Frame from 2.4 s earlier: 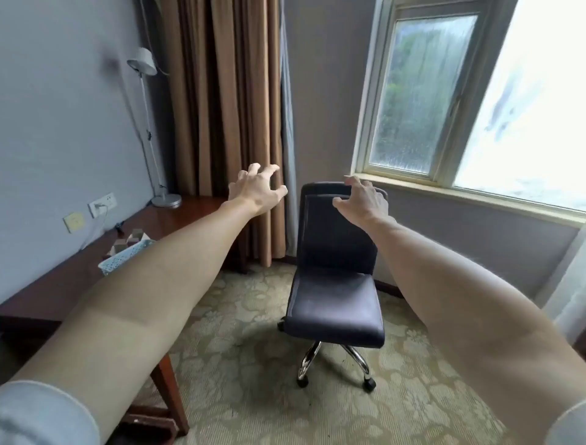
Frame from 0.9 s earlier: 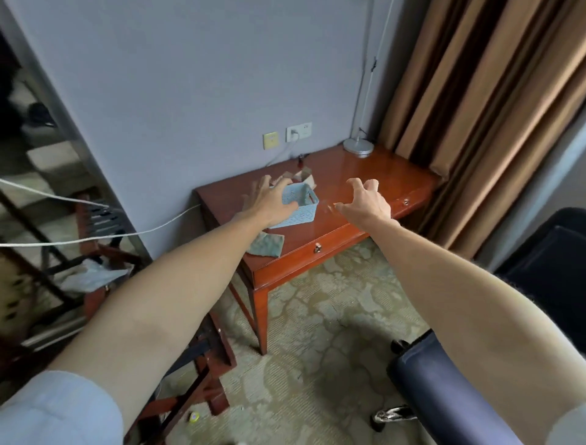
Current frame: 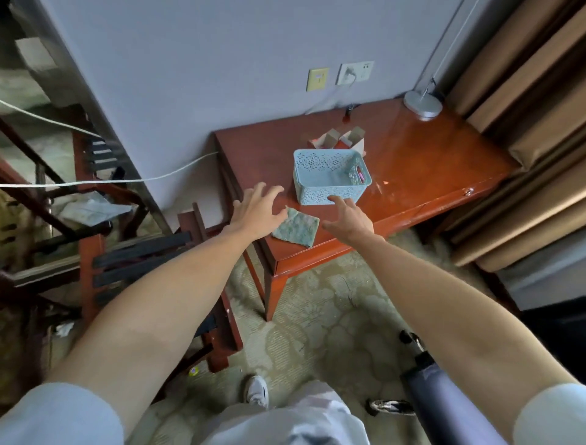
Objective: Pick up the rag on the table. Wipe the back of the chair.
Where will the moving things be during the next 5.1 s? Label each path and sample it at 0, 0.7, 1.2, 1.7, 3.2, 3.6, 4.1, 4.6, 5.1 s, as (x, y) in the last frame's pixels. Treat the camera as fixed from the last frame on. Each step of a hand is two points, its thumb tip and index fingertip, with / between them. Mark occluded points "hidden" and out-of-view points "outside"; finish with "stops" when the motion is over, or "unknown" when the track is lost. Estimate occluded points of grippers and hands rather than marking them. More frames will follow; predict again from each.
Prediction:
green cloth rag: (297, 228) (297, 228) (291, 221) (295, 221) outside outside outside outside outside
left hand: (285, 208)/(281, 187) (288, 231)/(283, 214) (280, 236)/(274, 219) (290, 233)/(285, 217) (582, 326)/(575, 320) outside outside outside outside
right hand: (323, 221)/(330, 195) (308, 241)/(307, 224) (307, 234)/(300, 224) (314, 216)/(313, 220) outside outside outside outside outside

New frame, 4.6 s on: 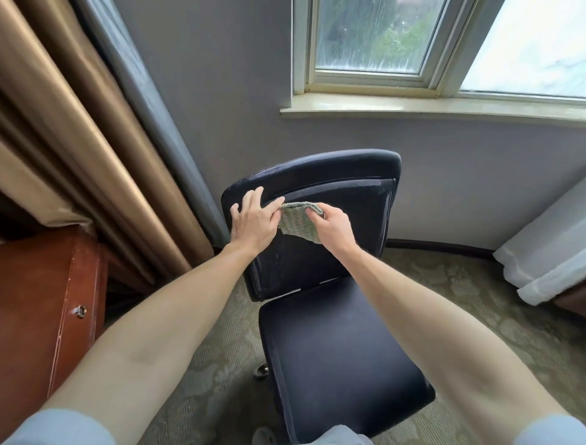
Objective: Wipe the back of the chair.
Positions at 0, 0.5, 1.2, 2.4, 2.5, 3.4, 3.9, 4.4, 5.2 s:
green cloth rag: (299, 220) (339, 164) (316, 157) (341, 154) (346, 153) (379, 151) (386, 150) (354, 150) (356, 149)
left hand: (275, 209)/(279, 196) (311, 154)/(314, 142) (287, 167)/(282, 148) (319, 182)/(315, 144) (320, 181)/(317, 144) (326, 186)/(318, 145) (323, 186)/(315, 146) (324, 187)/(315, 146) (331, 184)/(323, 142)
right hand: (310, 209)/(303, 209) (346, 149)/(340, 150) (306, 172)/(309, 160) (331, 157)/(331, 149) (339, 157)/(340, 149) (371, 148)/(368, 142) (377, 150)/(373, 143) (341, 152)/(338, 149) (343, 150)/(338, 151)

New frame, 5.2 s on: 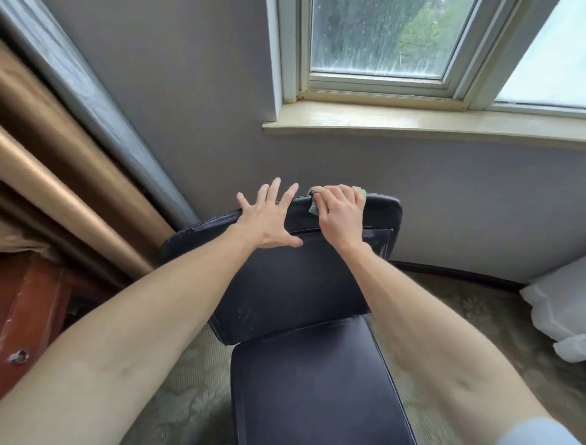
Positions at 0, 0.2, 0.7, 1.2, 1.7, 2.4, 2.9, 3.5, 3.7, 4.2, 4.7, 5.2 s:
green cloth rag: (335, 199) (334, 200) (270, 211) (323, 202) (271, 210) (244, 220) (274, 209) (239, 219) (211, 226) (251, 214) (292, 206) (294, 207)
left hand: (301, 241)/(295, 184) (264, 247)/(248, 189) (236, 269)/(222, 206) (241, 265)/(229, 200) (244, 263)/(229, 199) (218, 272)/(206, 210) (212, 278)/(190, 218) (200, 280)/(175, 225) (201, 283)/(170, 228) (197, 284)/(173, 228) (206, 276)/(169, 230) (264, 254)/(247, 199)
right hand: (320, 196)/(316, 194) (317, 196)/(312, 195) (251, 212)/(250, 205) (308, 198)/(304, 194) (256, 212)/(252, 201) (232, 223)/(224, 208) (260, 215)/(252, 200) (220, 223)/(222, 209) (191, 235)/(189, 221) (230, 215)/(232, 209) (276, 207)/(278, 195) (283, 214)/(279, 199)

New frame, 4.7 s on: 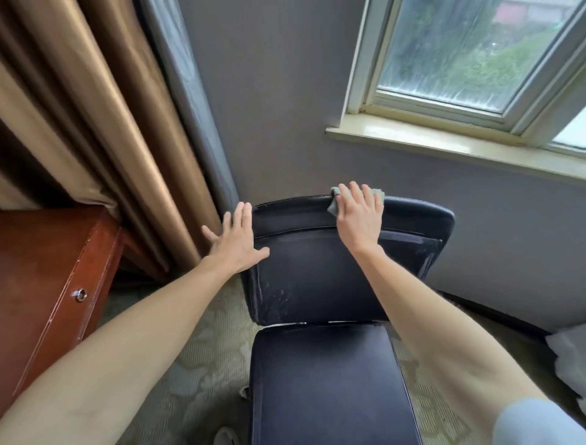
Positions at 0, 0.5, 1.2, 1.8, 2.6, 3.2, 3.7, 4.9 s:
green cloth rag: (355, 200) (357, 201) (379, 202) (435, 209) (324, 203) (296, 210) (277, 211) (243, 219)
left hand: (270, 248)/(245, 202) (324, 238)/(318, 186) (334, 238)/(332, 184) (349, 241)/(352, 187) (259, 253)/(248, 200) (295, 222)/(292, 192) (281, 218)/(278, 191) (244, 232)/(230, 206)
right hand: (342, 198)/(343, 188) (346, 206)/(344, 192) (364, 202)/(361, 191) (431, 202)/(423, 197) (307, 203)/(303, 196) (325, 209)/(328, 188) (322, 208)/(323, 191) (291, 215)/(290, 197)

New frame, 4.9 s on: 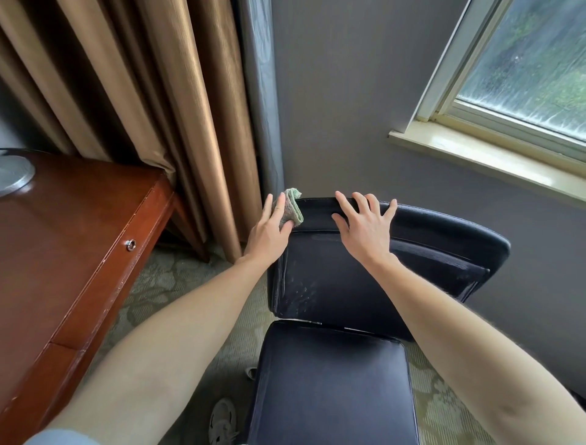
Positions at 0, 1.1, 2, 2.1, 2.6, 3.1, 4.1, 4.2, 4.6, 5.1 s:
green cloth rag: (290, 207) (350, 209) (330, 222) (327, 230) (375, 242) (342, 238) (379, 244) (380, 244) (425, 256) (391, 245)
left hand: (289, 220)/(280, 192) (341, 225)/(344, 176) (307, 259)/(307, 188) (308, 258)/(307, 189) (315, 256)/(308, 189) (312, 254)/(311, 187) (356, 257)/(374, 192) stops
right hand: (339, 214)/(341, 195) (375, 206)/(388, 189) (322, 248)/(316, 227) (320, 255)/(313, 234) (362, 261)/(362, 237) (338, 274)/(329, 235) (377, 274)/(366, 239) (384, 274)/(373, 240) (427, 287)/(419, 247) (387, 276)/(380, 237)

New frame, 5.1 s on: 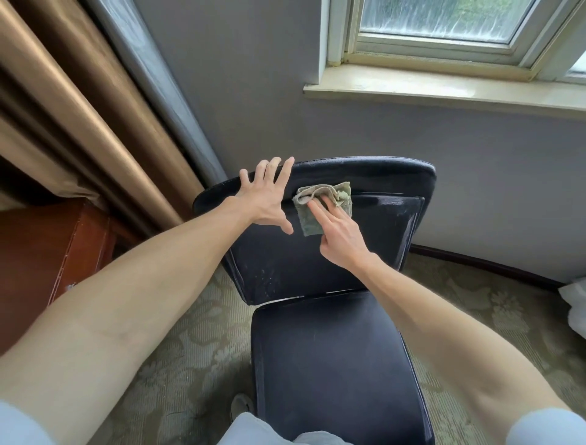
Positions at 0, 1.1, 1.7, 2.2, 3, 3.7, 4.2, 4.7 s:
green cloth rag: (322, 206) (331, 203) (340, 204) (379, 209) (405, 207) (370, 203) (324, 206) (315, 211)
left hand: (292, 231)/(288, 157) (297, 232)/(289, 157) (301, 227)/(292, 156) (320, 219)/(309, 155) (346, 222)/(349, 154) (282, 229)/(295, 164) (241, 234)/(257, 171) (232, 228)/(252, 170)
right hand: (328, 237)/(309, 201) (327, 227)/(318, 203) (333, 219)/(330, 196) (363, 224)/(372, 197) (396, 212)/(399, 198) (363, 206)/(362, 199) (314, 213)/(312, 208) (296, 221)/(314, 199)

